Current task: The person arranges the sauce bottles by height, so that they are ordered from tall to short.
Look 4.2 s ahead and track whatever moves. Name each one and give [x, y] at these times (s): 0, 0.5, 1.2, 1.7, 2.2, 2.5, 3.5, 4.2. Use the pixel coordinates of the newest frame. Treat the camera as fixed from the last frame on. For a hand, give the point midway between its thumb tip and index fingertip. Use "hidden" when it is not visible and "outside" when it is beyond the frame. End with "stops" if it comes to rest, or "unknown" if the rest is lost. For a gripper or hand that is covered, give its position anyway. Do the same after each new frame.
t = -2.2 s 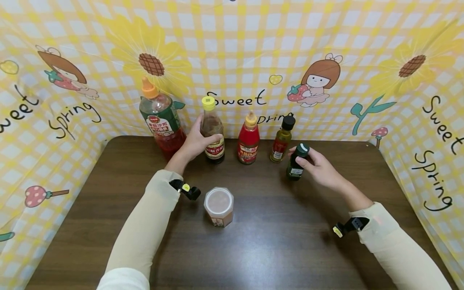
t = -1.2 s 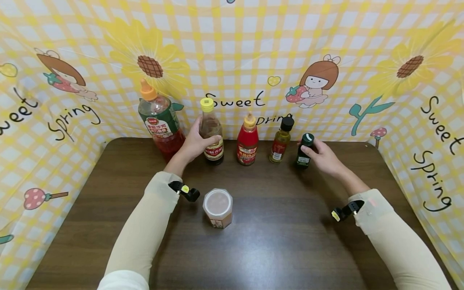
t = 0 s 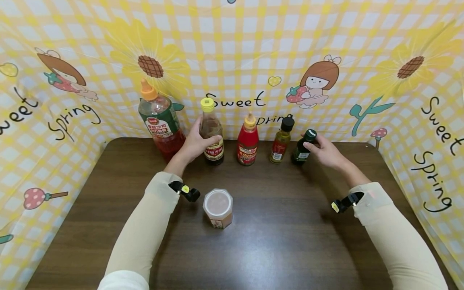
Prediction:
right hand: [294, 139] [295, 140] [296, 139] [297, 141] [309, 147] [308, 155] [268, 186] [246, 197]

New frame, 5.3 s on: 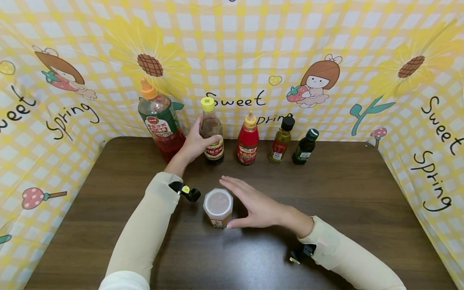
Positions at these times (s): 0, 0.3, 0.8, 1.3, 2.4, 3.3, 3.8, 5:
honey jar with white lid: [218, 208] [218, 208] [219, 208] [219, 208] [238, 201] [276, 193] [299, 185] [327, 160]
right hand: [216, 201] [213, 202] [208, 205] [206, 206] [224, 197] [264, 188] [288, 179] [316, 153]

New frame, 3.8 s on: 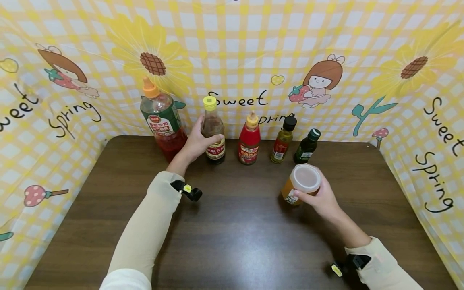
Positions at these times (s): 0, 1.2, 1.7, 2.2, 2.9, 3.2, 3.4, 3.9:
honey jar with white lid: [301, 184] [328, 160] [333, 155] [334, 153] [334, 149] [334, 148] [334, 148] hidden
right hand: [289, 179] [318, 153] [322, 146] [323, 144] [325, 141] stops

